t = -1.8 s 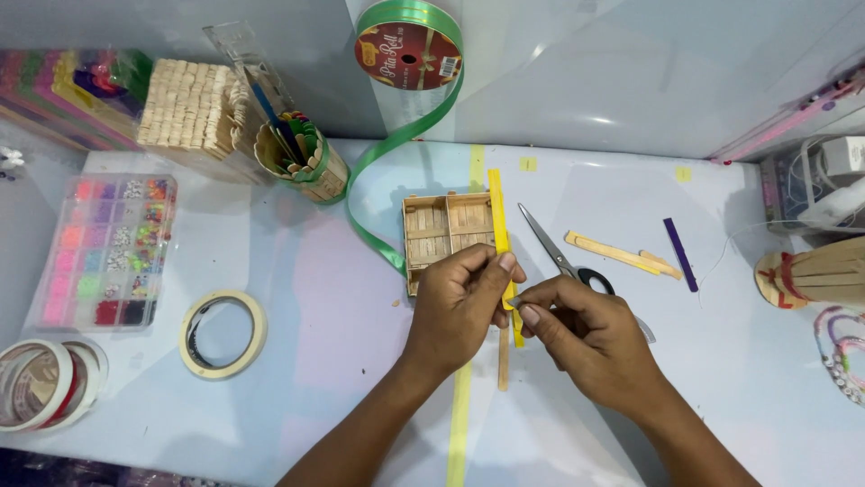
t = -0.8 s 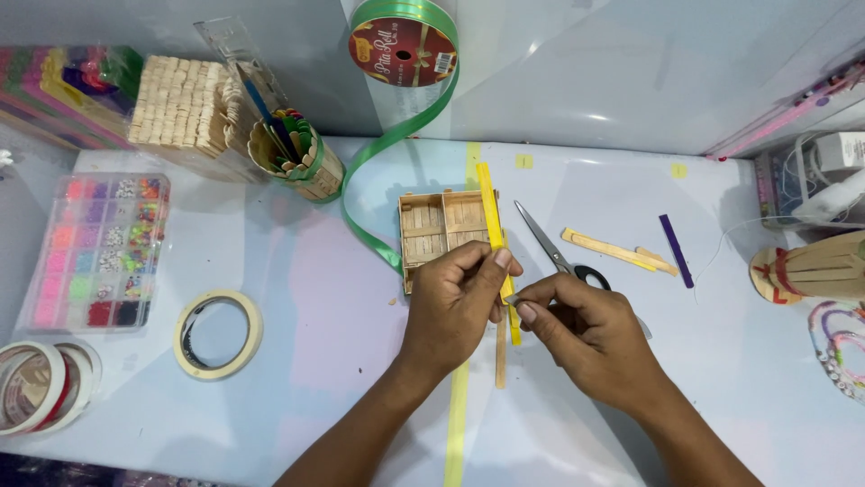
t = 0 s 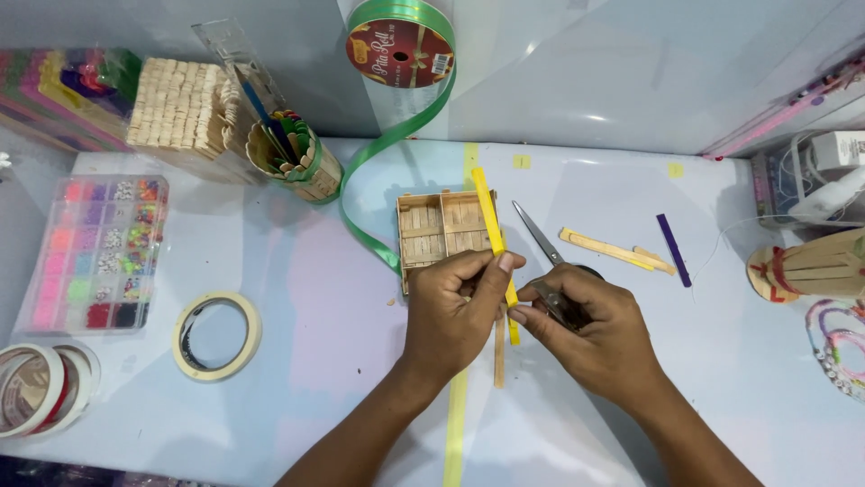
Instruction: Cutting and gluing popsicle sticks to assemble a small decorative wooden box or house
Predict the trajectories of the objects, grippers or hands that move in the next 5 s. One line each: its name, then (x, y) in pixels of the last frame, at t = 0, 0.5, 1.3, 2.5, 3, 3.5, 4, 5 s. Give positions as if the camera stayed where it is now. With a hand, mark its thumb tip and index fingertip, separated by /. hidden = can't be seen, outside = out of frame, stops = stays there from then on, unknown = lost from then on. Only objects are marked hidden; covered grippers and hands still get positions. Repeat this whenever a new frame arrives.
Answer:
long yellow popsicle stick: (496, 237) (496, 238) (475, 238) (531, 244) (532, 250) (539, 280) (527, 308) (509, 314)
yellow and clear craft knife: (564, 307) (565, 303) (584, 294) (608, 323) (609, 312) (590, 315) (587, 322) (582, 292)
left hand: (506, 259)/(522, 269) (514, 262)/(498, 303) (504, 254)/(511, 254) (489, 246)/(489, 234) (485, 256)/(491, 244) (525, 308)/(529, 297) (536, 314)/(536, 309) (519, 269)/(531, 269)
right hand: (516, 313)/(525, 309) (532, 297)/(532, 304) (547, 288)/(538, 284) (611, 244)/(603, 247) (603, 246)/(601, 234) (566, 267)/(568, 249) (546, 280)/(555, 252) (595, 282)/(556, 237)

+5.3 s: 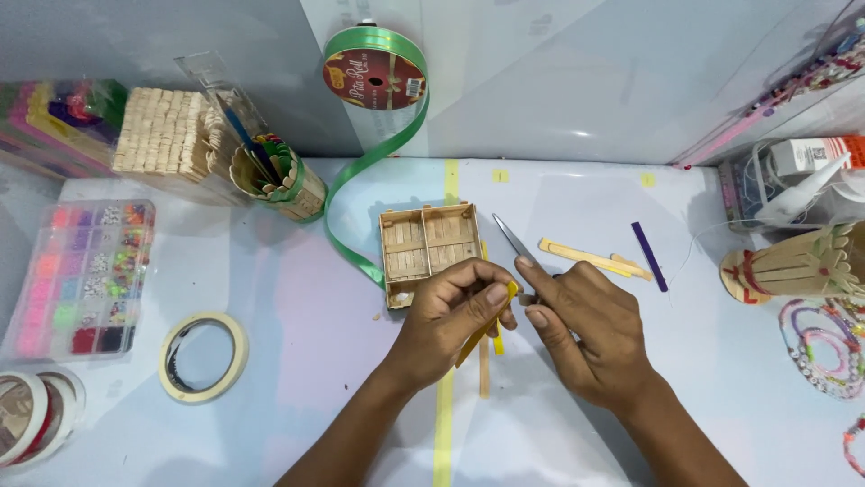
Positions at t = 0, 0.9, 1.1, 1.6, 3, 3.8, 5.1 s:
long yellow popsicle stick: (484, 327) (475, 330) (476, 332) (477, 336) (479, 280) (607, 216) (501, 269)
yellow and clear craft knife: (541, 306) (525, 308) (526, 309) (528, 309) (545, 318) (670, 289) (607, 337)
left hand: (502, 290)/(513, 294) (503, 296)/(515, 302) (502, 296)/(517, 302) (503, 296)/(518, 304) (466, 249)/(464, 249) (468, 300)/(480, 289) outside/(634, 442)
right hand: (534, 311)/(526, 263) (528, 314)/(516, 272) (529, 315)/(517, 271) (531, 314)/(520, 269) (504, 317)/(501, 324) (591, 262)/(582, 251) (616, 269)/(612, 257)

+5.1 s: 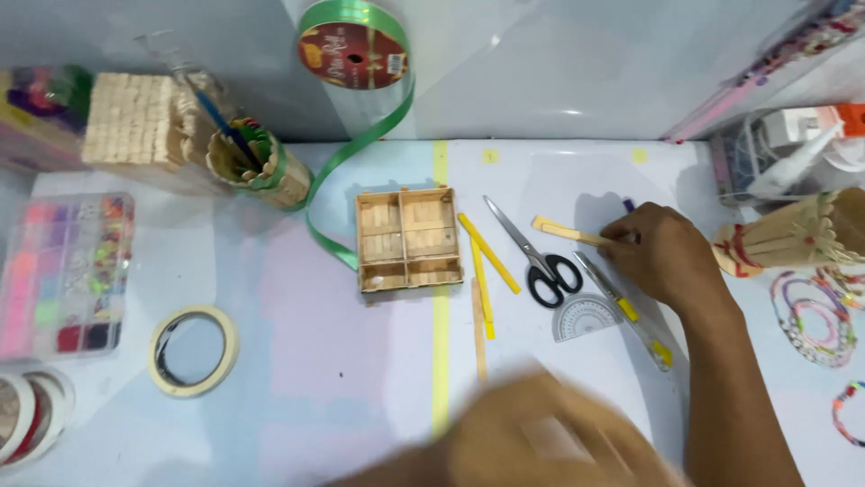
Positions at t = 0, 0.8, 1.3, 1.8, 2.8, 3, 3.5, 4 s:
long yellow popsicle stick: (489, 253) (477, 263) (491, 248) (544, 202) (423, 221) (408, 223) (390, 233) (393, 243)
popsicle-stick box with hearts: (408, 241) (408, 241) (402, 241) (400, 222) (419, 229) (416, 230) (408, 231) (409, 233)
long plain popsicle stick: (576, 235) (545, 236) stops
left hand: (608, 477)/(627, 424) (405, 366)/(441, 302) (369, 300)/(376, 290) (353, 275)/(350, 264) (395, 258)/(388, 248) (391, 257)/(384, 248) stops
right hand: (608, 249)/(604, 237) (511, 281)/(520, 276) (518, 272)/(524, 269) (561, 232)/(557, 222) (496, 211)/(484, 204) (480, 208)/(470, 205) (464, 214)/(454, 212) (458, 227)/(453, 231)

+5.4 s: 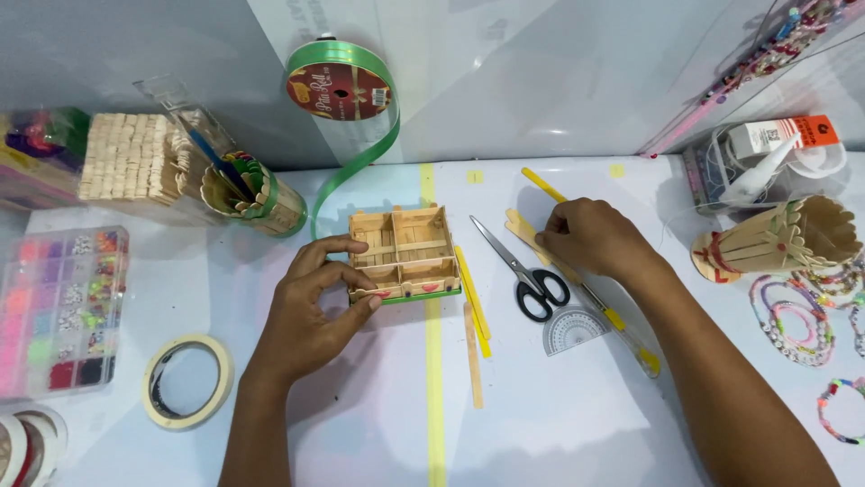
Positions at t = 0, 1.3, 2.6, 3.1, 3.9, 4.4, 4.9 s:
long yellow popsicle stick: (554, 192) (540, 204) stops
short yellow stick piece: hidden (506, 222) (358, 276) stops
left hand: (374, 299)/(368, 292) (369, 294)/(361, 285) (363, 285)/(355, 283) stops
right hand: (547, 243)/(554, 244) (517, 239)/(515, 229) (382, 265)/(375, 268) (382, 269)/(375, 270) (380, 259)/(380, 271) (382, 264)/(382, 272) (384, 268)/(384, 273)

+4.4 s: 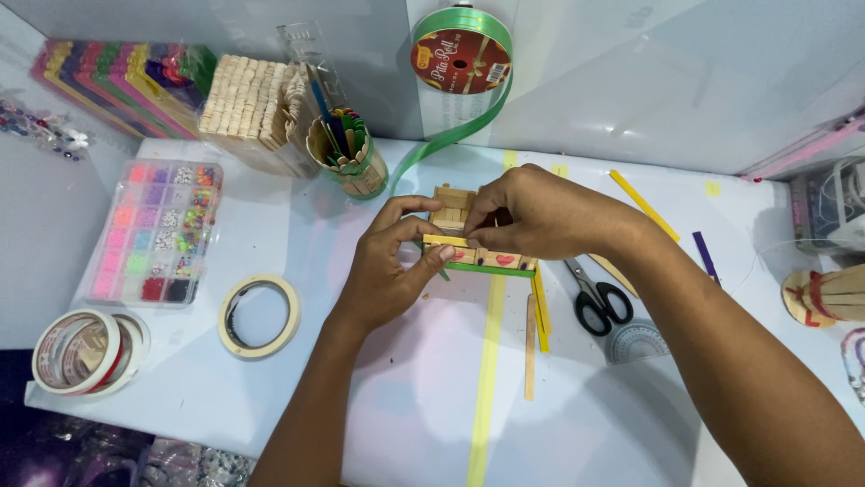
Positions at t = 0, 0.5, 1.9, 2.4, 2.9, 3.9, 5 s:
short yellow stick piece: (447, 241) (447, 242) (450, 261) (449, 260) (451, 259) (471, 214) (458, 228)
left hand: (449, 247)/(441, 248) (450, 251)/(443, 250) (420, 260)/(432, 250) (418, 265)/(429, 254) (425, 265)/(430, 252) (444, 272)/(452, 242) (457, 273)/(445, 265)
right hand: (476, 237)/(473, 245) (477, 241)/(474, 247) (474, 266)/(471, 269) (475, 266)/(471, 269) (474, 266)/(470, 268) (492, 233)/(488, 229) (485, 208)/(470, 213)

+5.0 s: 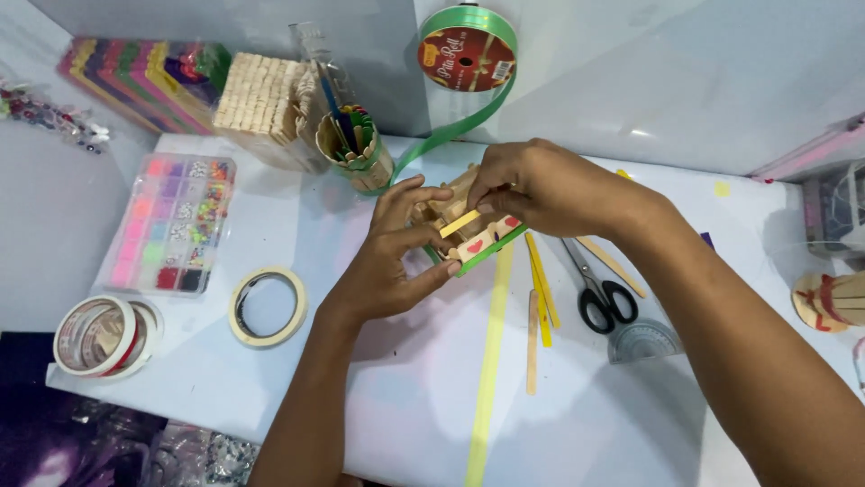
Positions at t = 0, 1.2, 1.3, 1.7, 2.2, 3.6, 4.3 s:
short yellow stick piece: (461, 222) (447, 236) (449, 237) (451, 239) (454, 245) (473, 217) (477, 223)
left hand: (460, 266)/(448, 258) (444, 248)/(441, 250) (444, 248)/(441, 248) (445, 251)/(442, 251) (448, 257)/(440, 254) (448, 251)/(387, 155) (483, 270)/(396, 165)
right hand: (488, 202)/(474, 207) (467, 234)/(458, 243) (469, 233)/(459, 244) (479, 235)/(467, 244) (481, 246)/(473, 251) (496, 236)/(487, 231) (491, 239)/(484, 230)

